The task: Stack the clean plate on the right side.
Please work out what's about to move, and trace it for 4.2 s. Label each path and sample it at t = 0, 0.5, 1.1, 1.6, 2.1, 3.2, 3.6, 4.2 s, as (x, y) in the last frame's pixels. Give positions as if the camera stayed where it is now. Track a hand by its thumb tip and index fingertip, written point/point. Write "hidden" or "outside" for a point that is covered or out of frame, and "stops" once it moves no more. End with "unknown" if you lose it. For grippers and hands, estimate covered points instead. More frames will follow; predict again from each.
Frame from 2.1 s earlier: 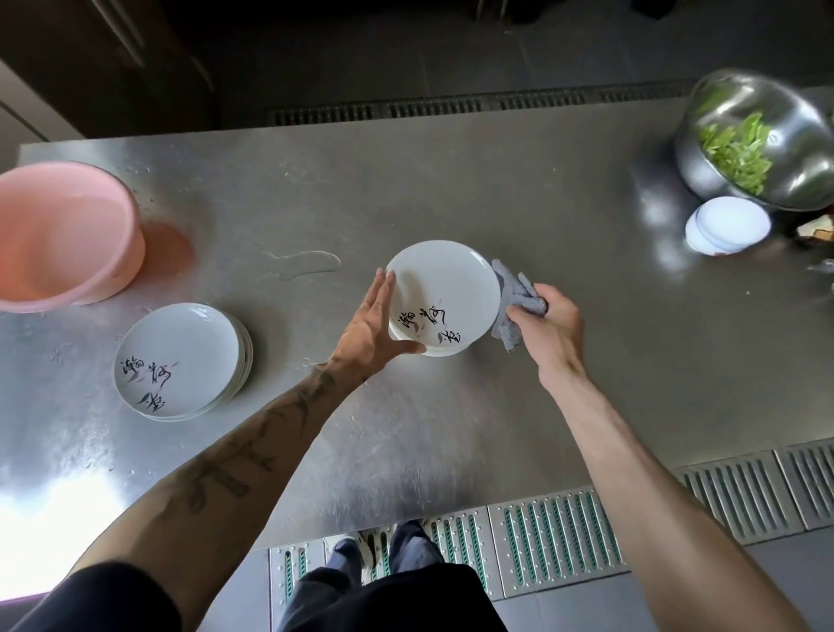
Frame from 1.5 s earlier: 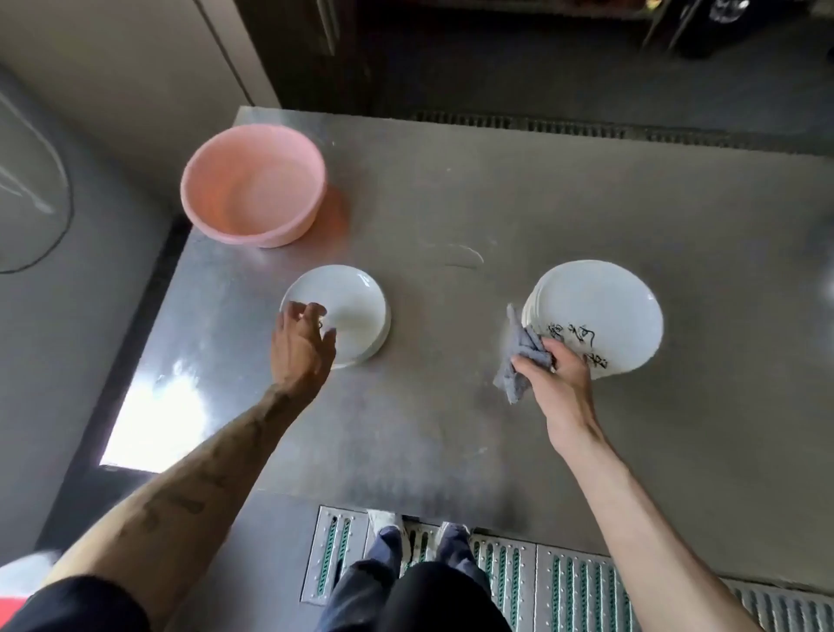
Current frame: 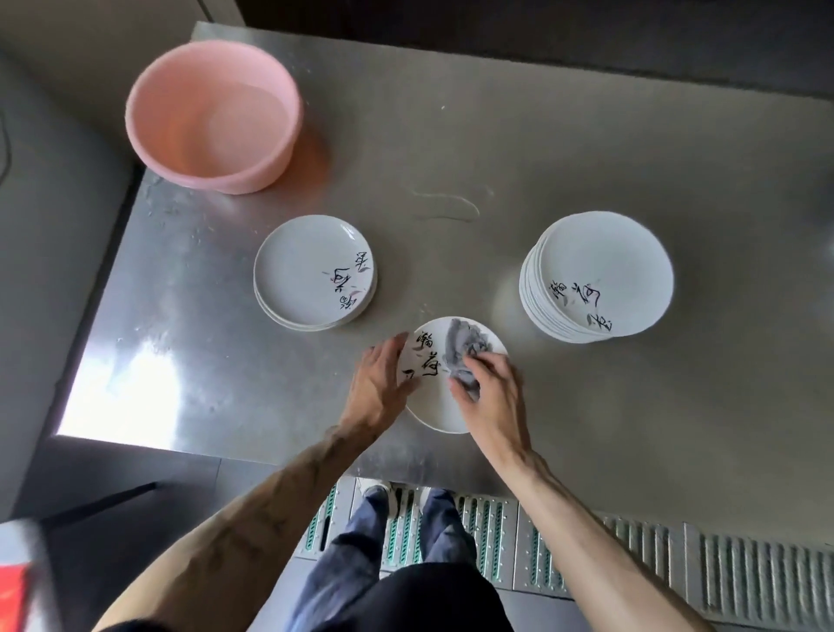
gray cloth: (463, 347) (417, 333) (421, 342) (416, 361) (428, 380) (474, 333) (443, 380) (442, 398)
white plate with calligraphy: (453, 374) (456, 370) (458, 371) (459, 371) (464, 377) (465, 377) stops
left hand: (417, 383)/(407, 340) (437, 416)/(402, 337) (437, 415)/(406, 336) (433, 411)/(406, 336) (436, 418)/(412, 336) stops
right hand: (452, 383)/(464, 361) (419, 370)/(415, 346) (437, 371)/(425, 356) (418, 395)/(409, 376) (449, 402)/(435, 390) (494, 370)/(478, 350) (463, 409)/(448, 391) (462, 428)/(450, 411)

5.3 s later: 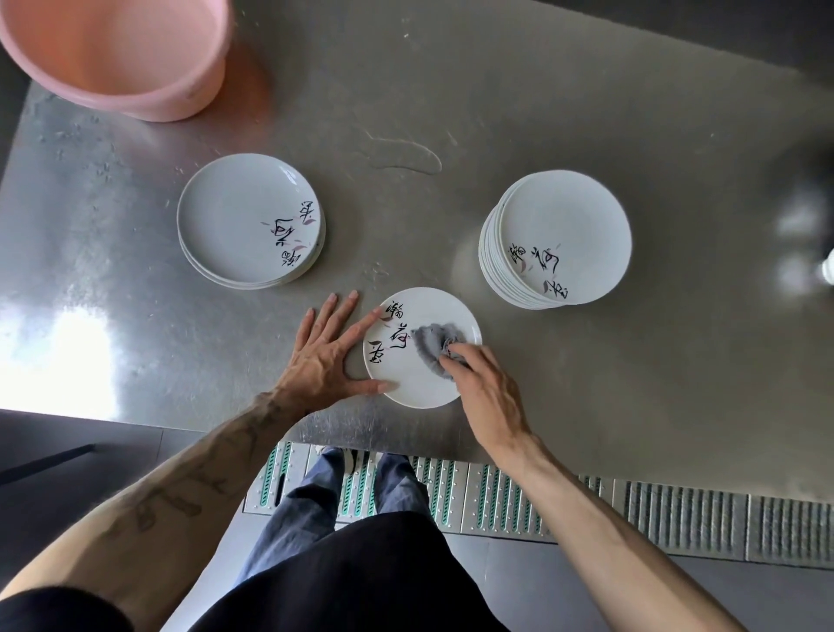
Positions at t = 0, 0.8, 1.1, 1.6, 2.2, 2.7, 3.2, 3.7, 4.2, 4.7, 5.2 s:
gray cloth: (437, 344) (441, 302) (461, 362) (479, 399) (500, 316) (483, 257) (502, 251) (469, 214) (386, 259) (479, 204) (389, 293)
white plate with calligraphy: (422, 347) (423, 344) (425, 345) (426, 346) (452, 325) (446, 335) (428, 311) (431, 301) (438, 296) (422, 286) (440, 236)
left hand: (389, 388)/(373, 306) (391, 386)/(375, 304) (393, 388)/(377, 305) (393, 396)/(409, 341) (428, 344)/(403, 371) (408, 335)/(415, 320) (368, 319)/(385, 296) (375, 311)/(389, 290) (381, 302)/(398, 284) (359, 291)/(380, 266) (393, 277)/(398, 257)
right hand: (467, 384)/(446, 361) (474, 333)/(451, 312) (458, 394)/(457, 372) (479, 408)/(481, 390) (502, 329)/(508, 305) (502, 280)/(495, 243) (526, 262)/(516, 229) (498, 277)/(489, 224) (431, 329)/(407, 276) (517, 247)/(500, 202) (394, 362)/(388, 313)

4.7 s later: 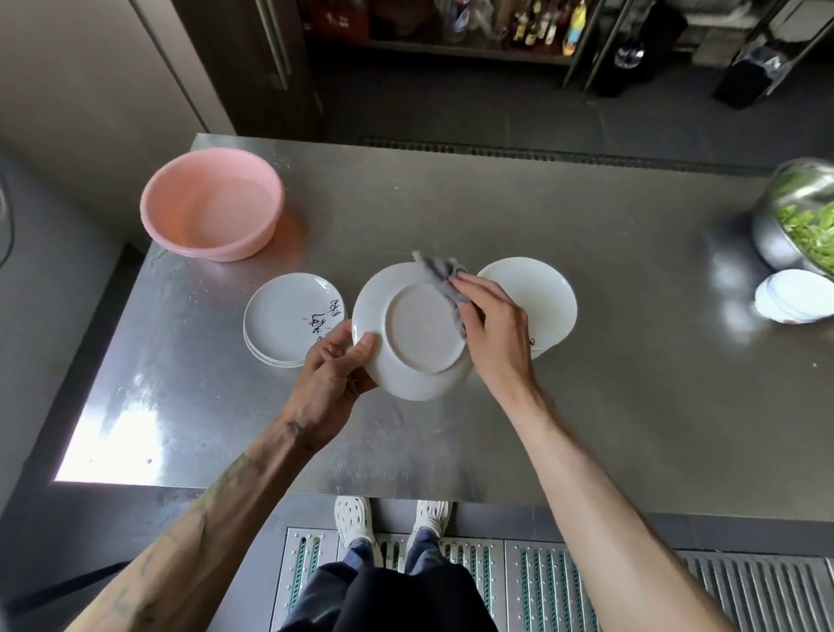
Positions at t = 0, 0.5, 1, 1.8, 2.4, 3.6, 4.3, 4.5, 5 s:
gray cloth: (446, 280) (395, 338) (441, 313) (413, 273) (457, 319) (534, 260) (584, 297) (583, 306) (576, 313)
white plate with calligraphy: (414, 331) (423, 301) (414, 305) (409, 303) (408, 305) (490, 285) (523, 294) stops
left hand: (375, 337)/(388, 322) (396, 330)/(398, 316) (384, 324)/(391, 308) (377, 318)/(387, 303) (376, 321)/(384, 308) (455, 302)/(462, 295) (508, 335)/(476, 274) (510, 341)/(484, 276) (507, 347)/(488, 278)
right hand: (474, 303)/(458, 277) (402, 386)/(395, 350) (454, 349)/(452, 315) (435, 318)/(426, 285) (467, 330)/(461, 309) (524, 263)/(531, 274) (574, 315)/(577, 294) (572, 324)/(582, 295) (580, 310)/(575, 311)

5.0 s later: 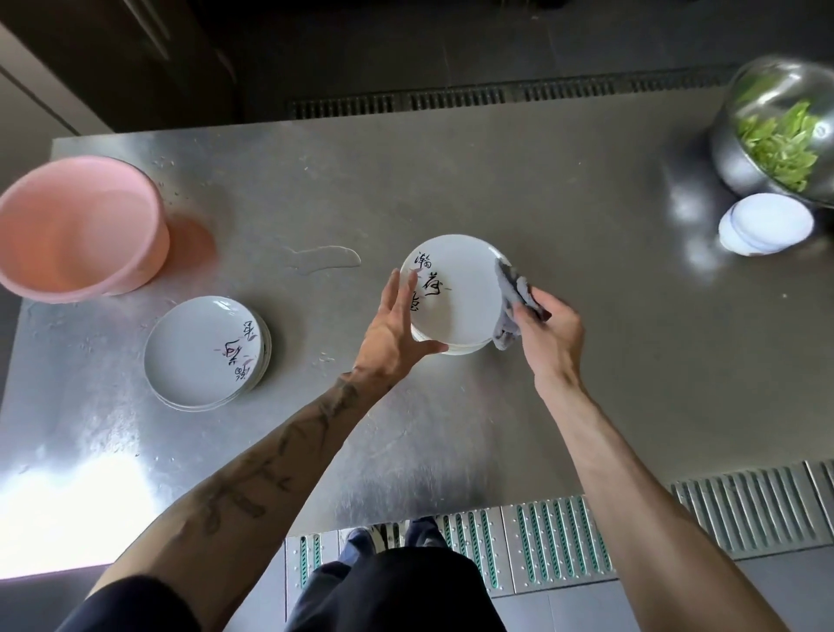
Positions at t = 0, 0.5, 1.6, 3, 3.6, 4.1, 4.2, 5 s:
gray cloth: (512, 302) (406, 340) (272, 349) (299, 387) (303, 383) (345, 358) (308, 376) (322, 422)
white plate with calligraphy: (203, 351) (203, 351) (234, 361) (348, 402) (349, 401) (353, 402) stops
left hand: (444, 349)/(411, 271) (315, 352)/(302, 330) (184, 387)/(164, 371) (333, 453)/(290, 390) (334, 453)/(290, 389) (337, 452)/(293, 387) stops
right hand: (516, 298)/(510, 300) (410, 336)/(408, 319) (279, 351)/(276, 333) (311, 416)/(305, 398) (309, 409)/(309, 386) (350, 388)/(345, 367) (321, 403)/(314, 383) (340, 440)/(326, 427)

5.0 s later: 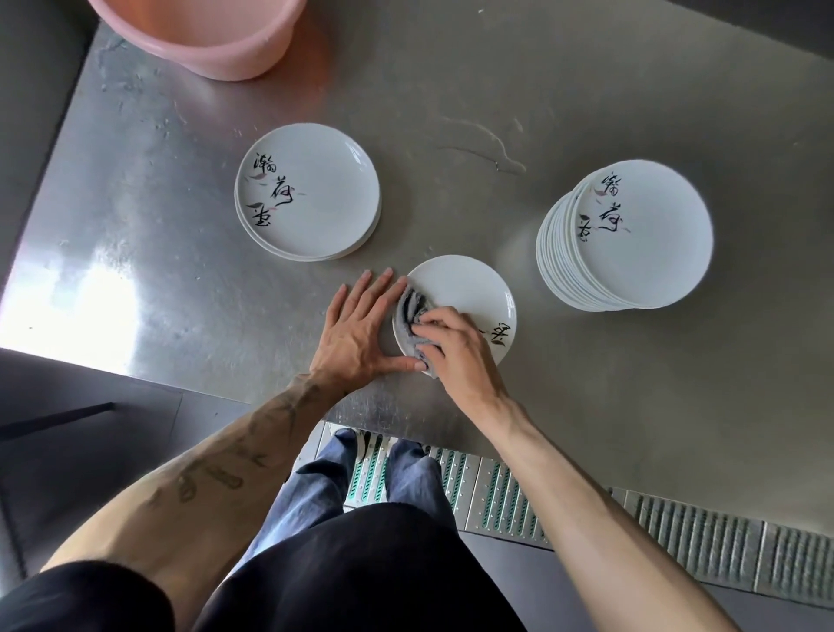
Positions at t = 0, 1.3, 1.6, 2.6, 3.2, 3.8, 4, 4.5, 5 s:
gray cloth: (413, 323) (432, 293) (465, 290) (417, 334) (456, 332) (472, 348) (445, 368) (529, 363) (526, 367)
white plate with calligraphy: (455, 317) (454, 316) (454, 316) (457, 311) (457, 313) (459, 314) (462, 317) (475, 307) (463, 293)
left hand: (427, 363)/(399, 275) (429, 361)/(400, 274) (429, 361)/(401, 275) (427, 360)/(401, 274) (428, 362)/(403, 277) (429, 364)/(404, 278) (434, 371)/(416, 292) (432, 347)/(458, 340) (446, 348)/(456, 323)
right hand: (427, 349)/(416, 329) (462, 334)/(439, 311) (491, 334)/(474, 307) (439, 369)/(425, 346) (481, 369)/(467, 347) (466, 383)/(466, 357) (446, 397)/(443, 369) (524, 377)/(532, 354) (522, 382)/(531, 359)

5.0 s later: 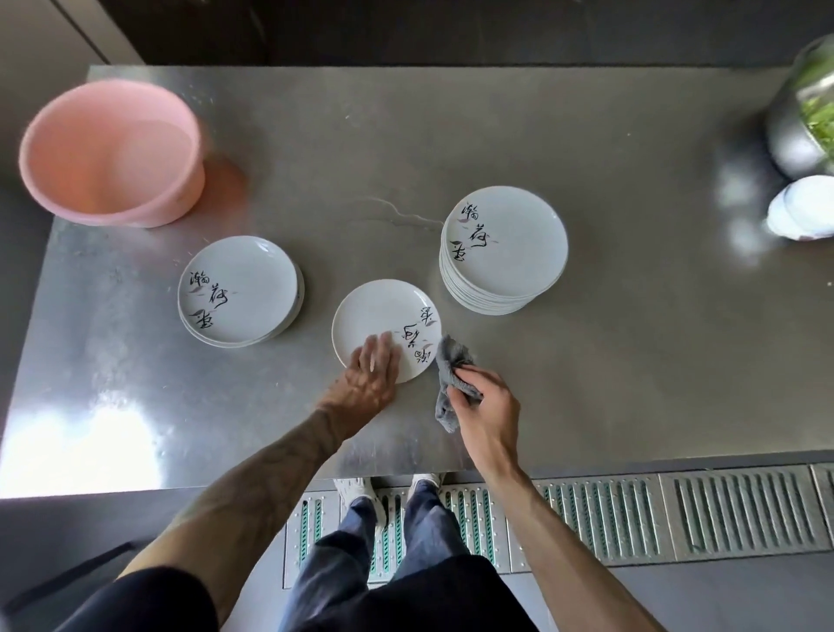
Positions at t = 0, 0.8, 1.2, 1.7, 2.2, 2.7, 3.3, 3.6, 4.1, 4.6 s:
gray cloth: (451, 377) (334, 260) (360, 232) (301, 284) (430, 278) (328, 225) (304, 266) (347, 230) (286, 283) (356, 227)
white plate with calligraphy: (386, 331) (389, 315) (381, 322) (381, 332) (366, 315) (366, 295) (359, 284) (354, 280) (347, 265) (343, 269)
left hand: (384, 382)/(390, 358) (357, 321)/(375, 311) (341, 323)/(361, 311) (338, 337)/(358, 327) (315, 332)/(339, 311) (311, 311)/(336, 293) (308, 307)/(327, 282) (302, 300)/(321, 276) (302, 301)/(316, 266) (293, 288)/(312, 266)
right hand: (451, 390)/(453, 368) (385, 301)/(361, 271) (396, 267)/(376, 240) (369, 305)/(327, 282) (440, 292)/(426, 272) (391, 283)/(360, 238) (370, 312)/(325, 272) (389, 283)/(357, 241) (358, 322)/(311, 283) (411, 272)/(378, 231)

